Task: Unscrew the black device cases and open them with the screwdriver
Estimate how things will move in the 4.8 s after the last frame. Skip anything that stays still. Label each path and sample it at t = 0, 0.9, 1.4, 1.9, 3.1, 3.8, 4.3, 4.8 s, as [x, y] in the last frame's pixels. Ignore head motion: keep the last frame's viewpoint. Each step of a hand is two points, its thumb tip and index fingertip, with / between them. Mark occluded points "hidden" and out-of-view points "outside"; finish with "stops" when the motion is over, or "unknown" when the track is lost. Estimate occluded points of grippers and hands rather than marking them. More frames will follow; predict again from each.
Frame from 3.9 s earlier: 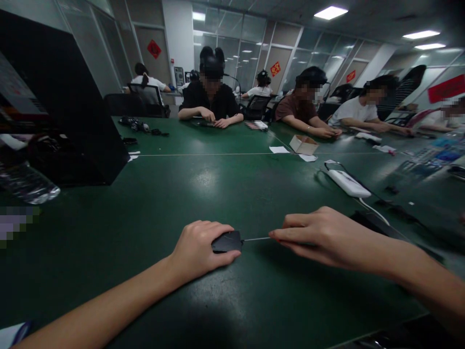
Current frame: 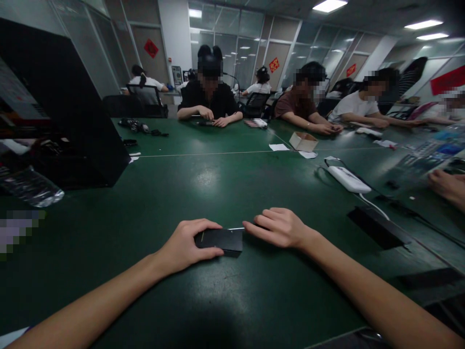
orange and black screwdriver: [246, 228] [244, 218] [237, 218] [240, 222] stops
black device case with green circuit board: [220, 243] [215, 242] [215, 244] [204, 244] [326, 192] [304, 192] stops
black case lid: [220, 239] [218, 239] [217, 232] [202, 205] [210, 217] [231, 196] [283, 191] [324, 188]
left hand: [222, 252]/[222, 230] [222, 252]/[223, 231] [219, 242]/[219, 223] [195, 197]/[205, 218] [211, 223]/[212, 211] [210, 221]/[215, 204] [209, 222]/[216, 221] [210, 224]/[216, 226]
right hand: [252, 228]/[245, 224] [247, 221]/[238, 215] [243, 223]/[235, 217] [235, 245]/[227, 221] [322, 188]/[333, 192] [249, 210]/[233, 199] unknown

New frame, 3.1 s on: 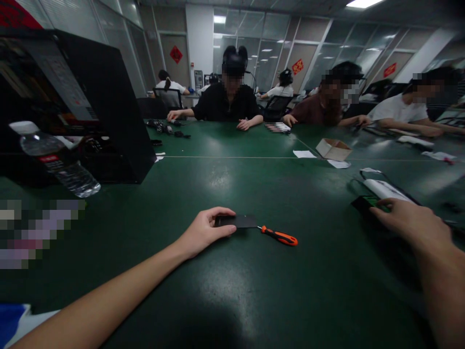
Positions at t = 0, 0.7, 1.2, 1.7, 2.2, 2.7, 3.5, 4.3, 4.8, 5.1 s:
black case lid: [236, 222] [264, 203] [317, 203] [371, 204] [367, 200] [361, 200] [383, 209] stops
black device case: [442, 259] [442, 259] hidden hidden hidden hidden [417, 256] [246, 250] [240, 238] [241, 238]
left hand: [237, 228]/[236, 215] [236, 226]/[240, 208] [234, 227]/[241, 226] [235, 229]/[241, 232] [236, 230]/[242, 233] [236, 231]/[242, 234] [237, 231]/[242, 233] [248, 261]/[253, 231] [242, 241]/[247, 227] [245, 248]/[248, 230]
right hand: [364, 202]/[377, 208] [278, 219]/[261, 206] unknown

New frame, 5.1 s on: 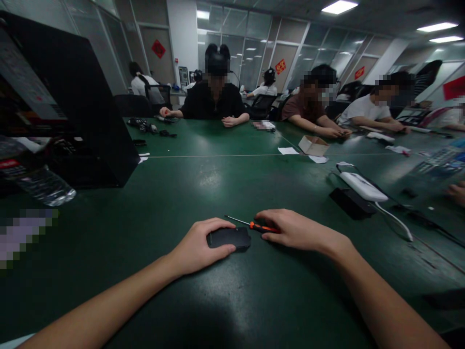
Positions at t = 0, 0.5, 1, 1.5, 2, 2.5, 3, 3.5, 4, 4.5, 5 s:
orange and black screwdriver: [255, 227] [266, 213] [268, 217] [268, 218] [267, 221] [266, 212] [248, 200] [250, 199] [254, 202] stops
right hand: [261, 235]/[253, 222] [273, 215]/[282, 195] [279, 220]/[289, 199] [280, 222]/[291, 198] [280, 224]/[290, 199] [279, 214]/[281, 189] [241, 202]/[240, 173] [243, 207]/[248, 173] [244, 212]/[255, 181] [243, 209]/[250, 179] [245, 208]/[255, 178]

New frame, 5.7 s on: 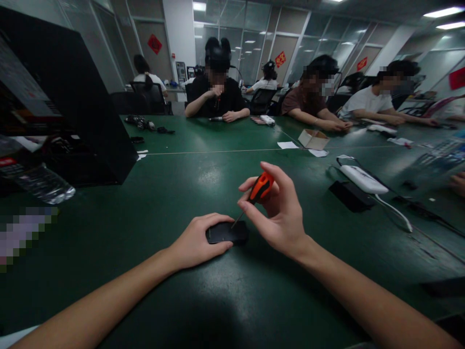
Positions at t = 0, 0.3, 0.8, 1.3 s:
orange and black screwdriver: [251, 199] [243, 209] [237, 217] [241, 215]
left hand: [231, 244]/[236, 223] [232, 244]/[236, 224] [227, 238]/[237, 239] [227, 236]/[238, 239]
right hand: [243, 207]/[258, 167] [236, 219]/[248, 180] [234, 233]/[235, 195] [239, 226]/[235, 195]

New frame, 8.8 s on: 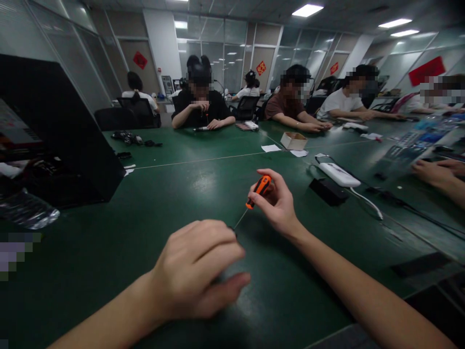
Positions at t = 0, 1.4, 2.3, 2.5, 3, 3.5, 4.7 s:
orange and black screwdriver: [252, 201] [245, 204] [242, 210] [240, 211] [235, 218] [233, 222] [229, 222]
black device case: [234, 236] [219, 242] [216, 238] [217, 238] [206, 240] stops
right hand: [251, 197]/[256, 175] [242, 195]/[246, 184] [238, 197]/[244, 189] [236, 199]/[241, 193] [236, 218]/[240, 212] [238, 222]/[231, 218] [235, 223]/[226, 220]

